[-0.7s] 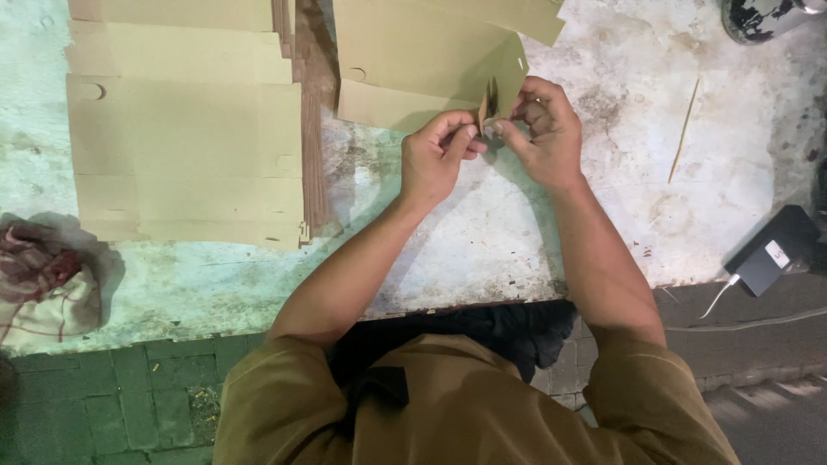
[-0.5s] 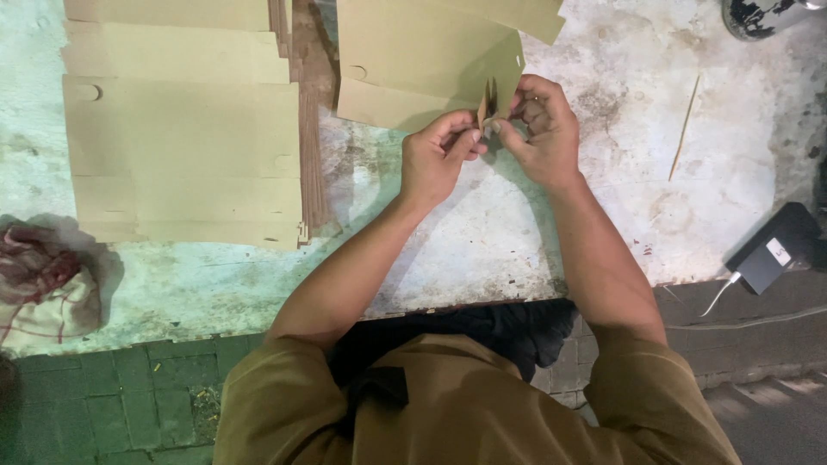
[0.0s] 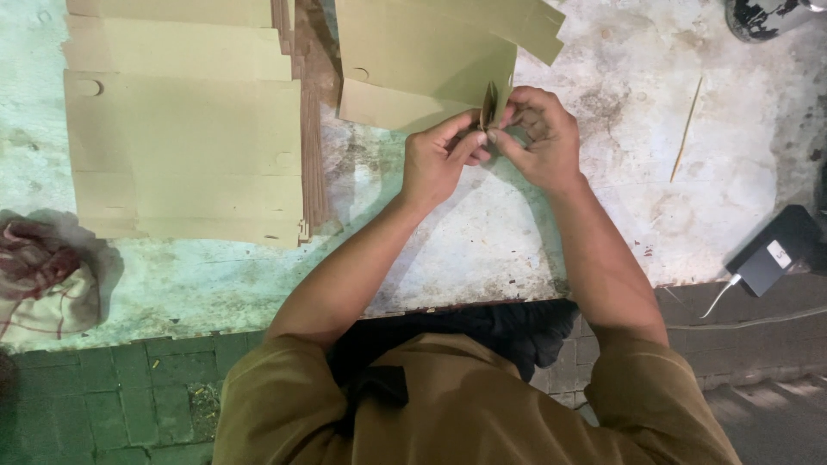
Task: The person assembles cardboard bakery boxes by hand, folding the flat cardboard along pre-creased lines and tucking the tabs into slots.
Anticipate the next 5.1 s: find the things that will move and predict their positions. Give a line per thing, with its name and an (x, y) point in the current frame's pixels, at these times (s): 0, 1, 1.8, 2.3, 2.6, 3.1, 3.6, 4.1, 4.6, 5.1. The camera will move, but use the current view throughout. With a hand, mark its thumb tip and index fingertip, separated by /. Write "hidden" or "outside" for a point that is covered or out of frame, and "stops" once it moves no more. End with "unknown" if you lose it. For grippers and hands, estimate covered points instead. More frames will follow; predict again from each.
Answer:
brown cardboard box blank: (437, 54) (428, 60) (436, 72) (507, 47) (509, 50) (520, 50) (537, 49) stops
left hand: (482, 132)/(489, 112) (472, 133)/(485, 117) (480, 140)/(488, 121) (442, 103)/(404, 64) (431, 103)/(434, 93) (449, 110)/(452, 102) (469, 126)/(468, 105) (469, 126)/(468, 107) (467, 124)/(465, 108) (472, 129)/(472, 117)
right hand: (491, 132)/(510, 97) (486, 133)/(497, 112) (502, 119)/(522, 116) (576, 75)/(588, 83) (516, 114)/(540, 94) (491, 119)/(500, 109) (483, 127)/(490, 105) (482, 129)/(487, 108) (480, 130)/(486, 115) (474, 135)/(478, 112)

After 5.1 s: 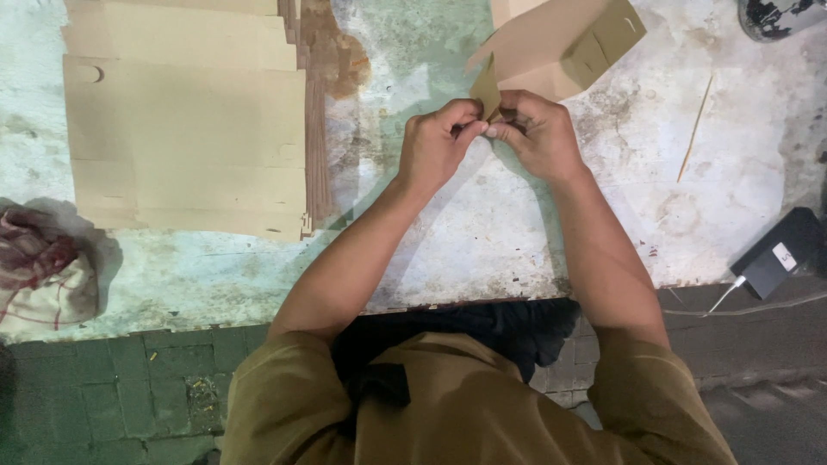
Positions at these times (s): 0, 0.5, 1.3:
brown cardboard box blank: (545, 46) (547, 50) (503, 48)
left hand: (479, 124)/(480, 112) (489, 126)/(477, 125) (461, 102)/(441, 106)
right hand: (482, 130)/(486, 107) (494, 136)/(486, 120) (572, 91)/(590, 77)

